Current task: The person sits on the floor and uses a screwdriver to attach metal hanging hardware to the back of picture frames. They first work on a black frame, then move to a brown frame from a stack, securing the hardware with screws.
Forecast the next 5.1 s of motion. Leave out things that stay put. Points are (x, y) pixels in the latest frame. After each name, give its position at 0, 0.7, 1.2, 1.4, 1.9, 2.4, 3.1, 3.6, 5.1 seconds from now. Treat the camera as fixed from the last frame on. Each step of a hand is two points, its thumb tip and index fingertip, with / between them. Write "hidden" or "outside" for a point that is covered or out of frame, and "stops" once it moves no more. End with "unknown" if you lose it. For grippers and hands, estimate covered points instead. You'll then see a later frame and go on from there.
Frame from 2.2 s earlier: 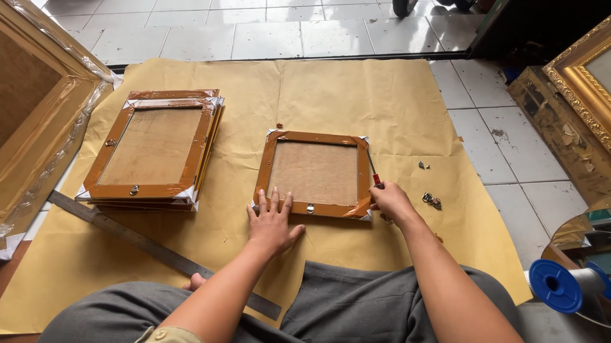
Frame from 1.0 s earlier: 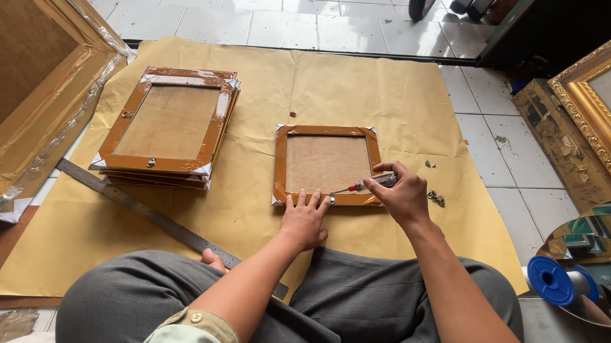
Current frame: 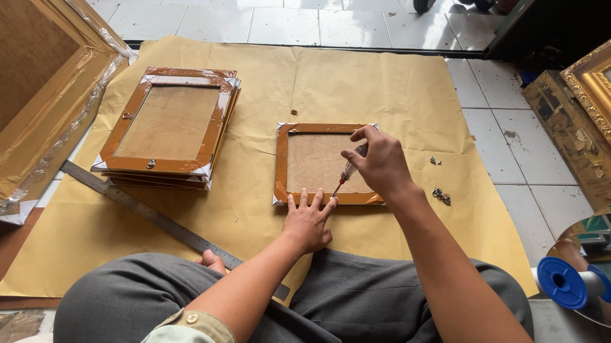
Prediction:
right hand: (346, 151)/(354, 140) (354, 149)/(363, 151) (345, 166)/(329, 166) (347, 164)/(342, 149) (341, 168)/(340, 135) (336, 159)/(345, 148) (335, 161)/(344, 149) (340, 164)/(335, 155) (338, 153)/(343, 149)

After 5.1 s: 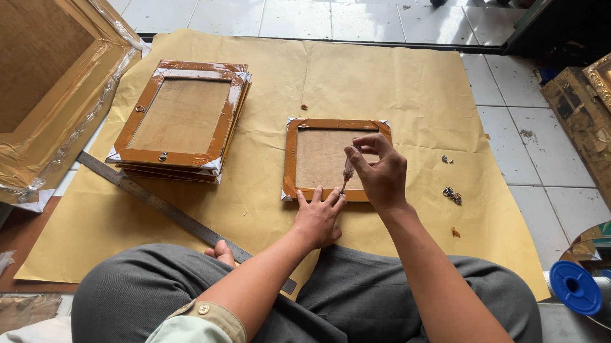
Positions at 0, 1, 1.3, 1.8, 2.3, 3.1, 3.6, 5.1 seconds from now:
right hand: (349, 149)/(354, 145) (356, 149)/(353, 142) (348, 150)/(356, 144) (352, 148)/(359, 144) (360, 158)/(359, 144) (356, 152)/(361, 143) stops

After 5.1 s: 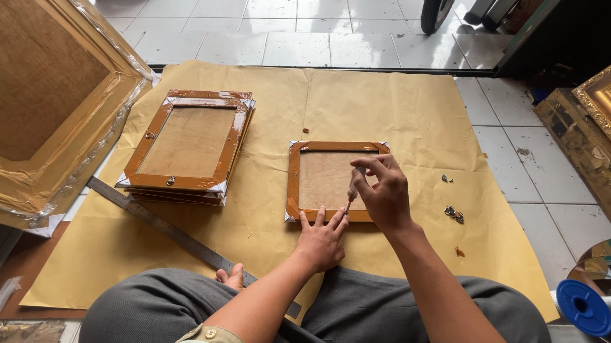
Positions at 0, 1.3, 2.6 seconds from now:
screwdriver with clear and red handle: (352, 191) (357, 195) (364, 213)
right hand: (357, 172)/(353, 166) (357, 172)/(357, 172) (344, 214)/(350, 215)

